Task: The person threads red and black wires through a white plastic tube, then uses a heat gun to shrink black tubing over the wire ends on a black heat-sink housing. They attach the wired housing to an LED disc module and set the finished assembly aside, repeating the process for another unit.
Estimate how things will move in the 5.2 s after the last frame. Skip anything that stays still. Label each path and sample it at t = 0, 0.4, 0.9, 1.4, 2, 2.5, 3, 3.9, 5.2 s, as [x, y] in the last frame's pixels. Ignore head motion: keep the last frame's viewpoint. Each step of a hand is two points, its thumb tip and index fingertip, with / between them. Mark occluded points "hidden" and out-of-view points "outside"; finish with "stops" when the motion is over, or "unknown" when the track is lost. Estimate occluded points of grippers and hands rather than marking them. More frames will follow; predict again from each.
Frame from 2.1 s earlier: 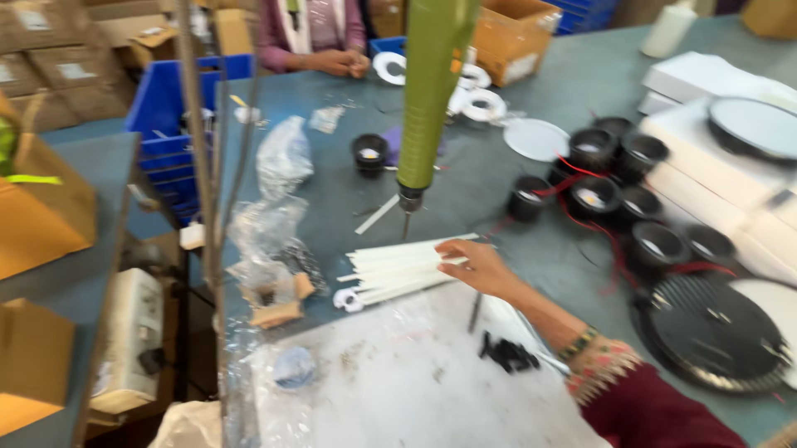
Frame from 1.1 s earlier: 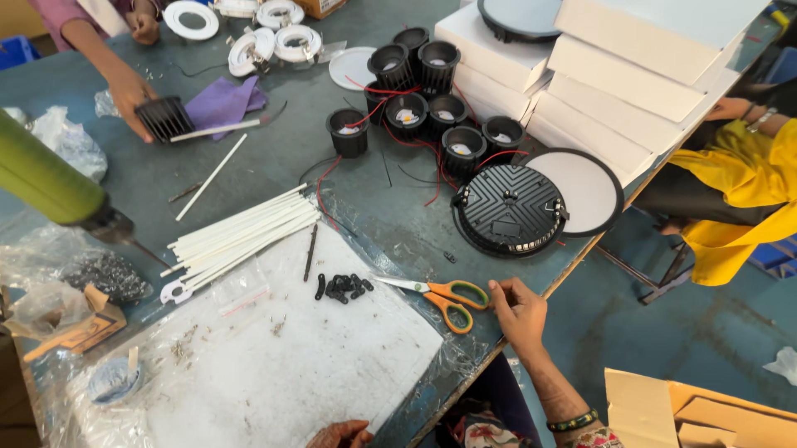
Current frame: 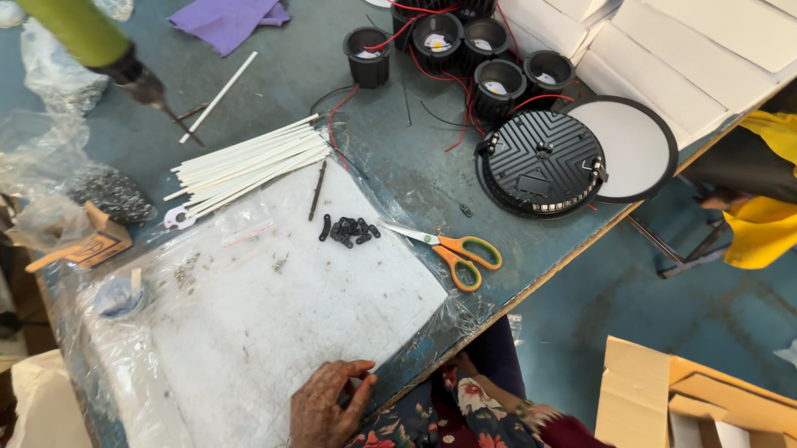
black finned heat-sink housing with wires: [497, 90] [497, 90] [497, 90] [497, 90] [499, 82] [475, 149] [433, 268] [409, 316] [366, 286]
left hand: [371, 382]/[368, 369] [381, 381]/[380, 365] [385, 383]/[382, 370] [383, 382]/[383, 366] [398, 352]/[392, 335] [398, 358]/[392, 345] [402, 375]/[379, 324] [407, 377]/[414, 322] [371, 321]/[360, 299]
right hand: [425, 339]/[429, 342] [440, 311]/[427, 324] [534, 306]/[507, 311] [613, 302]/[611, 306] [463, 94]/[494, 70] [471, 180]/[475, 170] [445, 302]/[448, 279] [441, 330]/[424, 304] [409, 324]/[401, 276]

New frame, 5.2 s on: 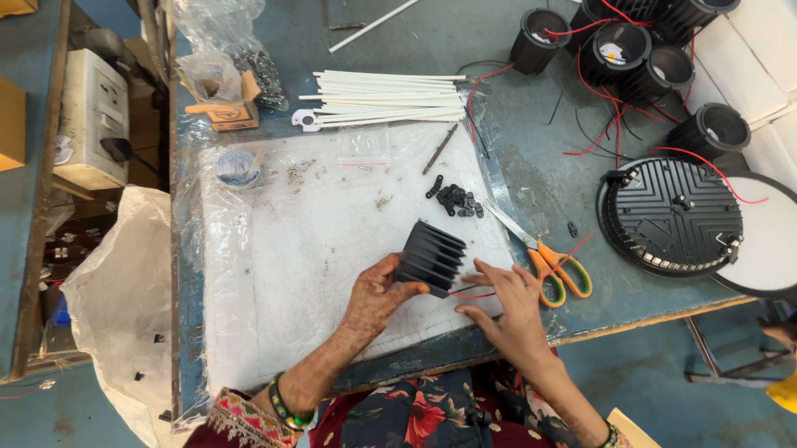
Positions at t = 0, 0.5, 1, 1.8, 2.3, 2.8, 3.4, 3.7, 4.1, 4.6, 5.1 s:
black finned heat-sink housing with wires: [431, 258] [412, 261] [422, 253] [410, 257] [416, 278] stops
white plastic tube: hidden hidden hidden hidden hidden hidden [381, 82] [409, 83] [381, 95] [382, 101] [410, 130]
left hand: [425, 292]/[421, 267] [395, 272]/[405, 259] [406, 268]/[412, 261] [436, 289]/[445, 277] [451, 300]/[468, 286] [408, 121]/[405, 104] [375, 89]/[374, 84] [434, 139]/[438, 137] [416, 151]/[423, 152] [423, 158]/[428, 156] [448, 188]/[452, 185]
right hand: [461, 311]/[476, 264] [451, 260]/[459, 253] [442, 267]/[454, 259] [511, 303]/[514, 295] [482, 284]/[477, 265] [522, 274]/[514, 253] [544, 276]/[521, 278] [527, 288]/[517, 300] [519, 293]/[514, 311] [520, 294]/[513, 310] [510, 287]/[498, 295]

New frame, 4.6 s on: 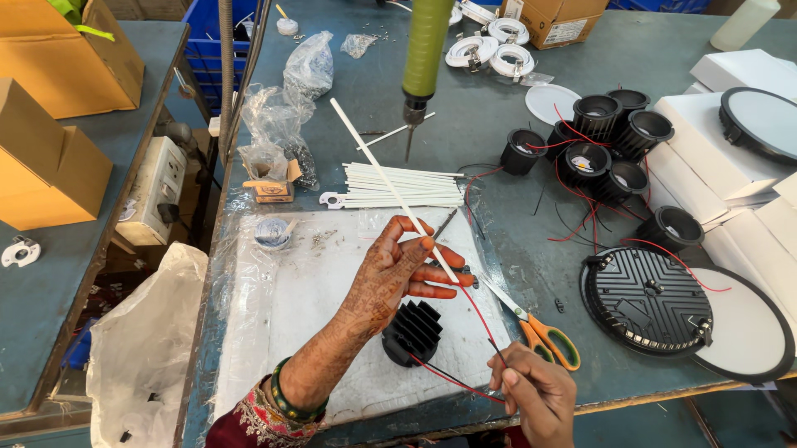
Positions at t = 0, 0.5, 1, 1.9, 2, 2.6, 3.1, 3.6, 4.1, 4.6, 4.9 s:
black finned heat-sink housing with wires: [412, 333] [412, 333] [412, 333] [417, 357] [412, 351] [415, 340] [413, 335] [415, 332] [416, 333] [407, 336] [405, 337]
white plastic tube: [395, 192] [416, 215] [423, 216] [610, 241] [586, 222] [485, 226] [534, 267] [537, 284] [455, 304] [422, 289] [420, 289]
left hand: [425, 237]/[430, 236] [445, 263]/[449, 261] [457, 286]/[459, 280] [482, 313]/[493, 281] [458, 308]/[466, 282] [430, 313]/[434, 297] [403, 352]/[398, 336] [417, 357]/[414, 346] [415, 359]/[410, 341] [381, 305]/[384, 283] [405, 271]/[411, 233]
right hand: [511, 370]/[506, 387] [501, 361]/[490, 370] [498, 356]/[489, 368] [426, 329]/[417, 319] [422, 325]/[417, 318] [443, 318]/[445, 279] [451, 317]/[453, 303] [440, 327]/[446, 313] [430, 339]/[425, 324] [412, 337]/[415, 326] [407, 340]/[411, 329]

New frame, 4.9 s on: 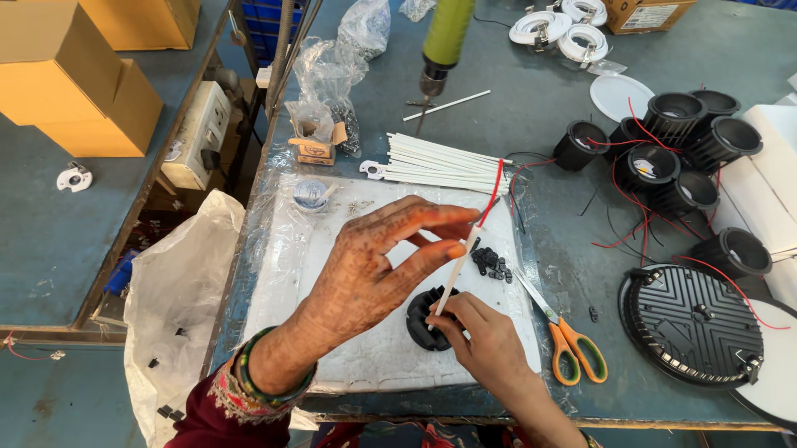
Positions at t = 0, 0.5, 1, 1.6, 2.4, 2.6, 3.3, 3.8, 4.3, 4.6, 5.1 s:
black finned heat-sink housing with wires: [432, 319] [430, 319] [431, 322] [435, 327] [425, 336] [420, 336] [422, 334] [429, 322] [424, 325] [432, 319] [433, 319]
white plastic tube: [453, 274] [449, 283] [446, 294] [454, 300] [441, 314] [439, 315] [445, 312] [465, 299] [456, 301] [471, 291] [477, 281]
left hand: [455, 257]/[467, 217] [458, 265]/[477, 242] [457, 279]/[474, 260] [469, 286]/[480, 273] [469, 296]/[478, 279] [468, 294]/[477, 278] [481, 294]/[488, 282] [526, 268]/[526, 248] [505, 277]/[505, 261] [537, 250]/[529, 237] [551, 230]/[551, 188]
right hand: [433, 322]/[439, 312] [418, 322]/[443, 315] [432, 320]/[428, 302] [443, 316]/[445, 310] [418, 337]/[420, 331] [411, 339]/[419, 333] [407, 342]/[416, 328] [419, 365]/[441, 335] [422, 334]/[427, 327] [411, 361]/[432, 327] [413, 344]/[429, 309]

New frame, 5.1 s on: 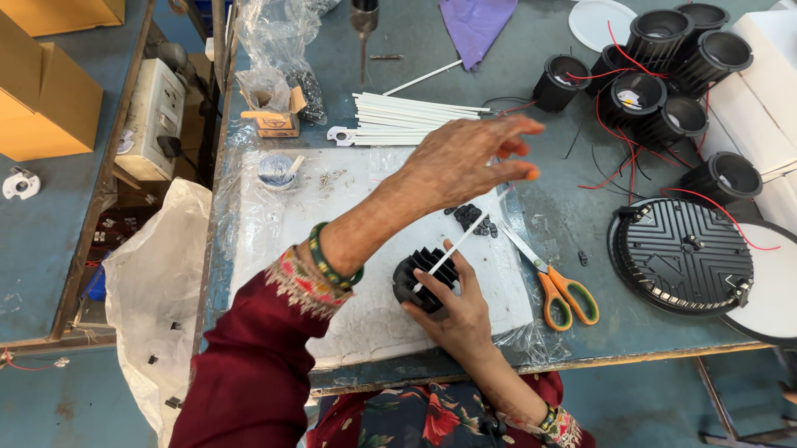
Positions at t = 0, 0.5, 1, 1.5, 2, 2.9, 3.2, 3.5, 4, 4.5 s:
black finned heat-sink housing with wires: [423, 280] [478, 256] [597, 263] [548, 268] [538, 269] [562, 300] [561, 309] [562, 311] [523, 281] [516, 272]
white plastic tube: [464, 238] [538, 201] [521, 222] [459, 223] [451, 216] [469, 238] [464, 244] [464, 249] [441, 240] [434, 239]
left hand: [534, 176]/[532, 131] [404, 233]/[413, 196] [531, 305]/[568, 280] [538, 284]/[549, 262] [523, 288]/[553, 265] [411, 217]/[408, 214] [404, 216]/[401, 222] [402, 220]/[398, 224] [491, 310]/[526, 282] [504, 301]/[523, 269]
right hand: [407, 307]/[419, 271] [471, 287]/[514, 247] [643, 277]/[599, 241] [574, 283]/[542, 264] [565, 278]/[533, 260] [596, 304]/[543, 270] [588, 309]/[538, 278] [588, 309]/[538, 278] [558, 290]/[521, 270] [552, 290]/[514, 270]

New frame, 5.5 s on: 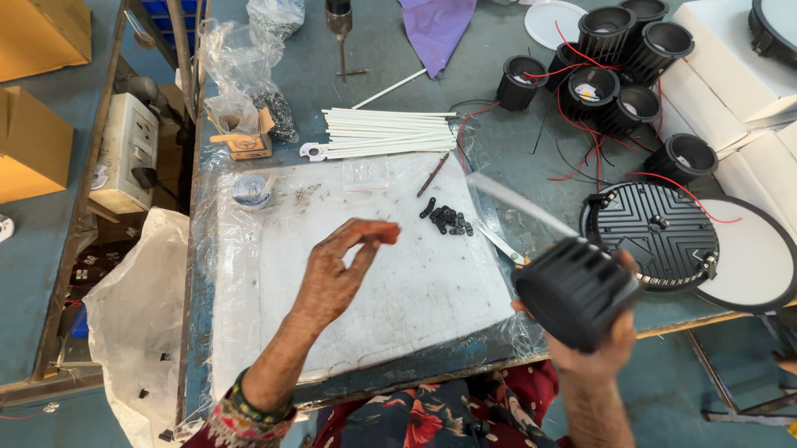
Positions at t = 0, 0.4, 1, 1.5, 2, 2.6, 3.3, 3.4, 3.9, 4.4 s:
black finned heat-sink housing with wires: [575, 292] [448, 301] [455, 297] [443, 302] [443, 300] [459, 299] [463, 298] [464, 299] [438, 282] [410, 281]
white plastic tube: [528, 207] [465, 251] [471, 250] [458, 257] [454, 273] [479, 247] [487, 255] [487, 253] [461, 232] [414, 231]
small black plastic clip: [558, 248] [558, 248] [558, 248] [551, 254] [562, 247] [453, 300] hidden hidden hidden hidden
left hand: [382, 247]/[397, 231] [417, 229]/[421, 219] [445, 206]/[446, 194] [546, 261]/[562, 255] [549, 255]/[558, 244] [437, 316]/[449, 305] [441, 320]/[456, 312] [443, 321]/[458, 314] [430, 320]/[443, 306] [413, 309]/[414, 300]
right hand: [609, 318]/[598, 259] [445, 335]/[446, 302] [446, 332]/[448, 298] [433, 327]/[440, 289] [432, 330]/[442, 288] [439, 327]/[452, 286] [444, 328]/[460, 285] [445, 329]/[460, 285] [438, 319]/[439, 276] [441, 287]/[432, 246]

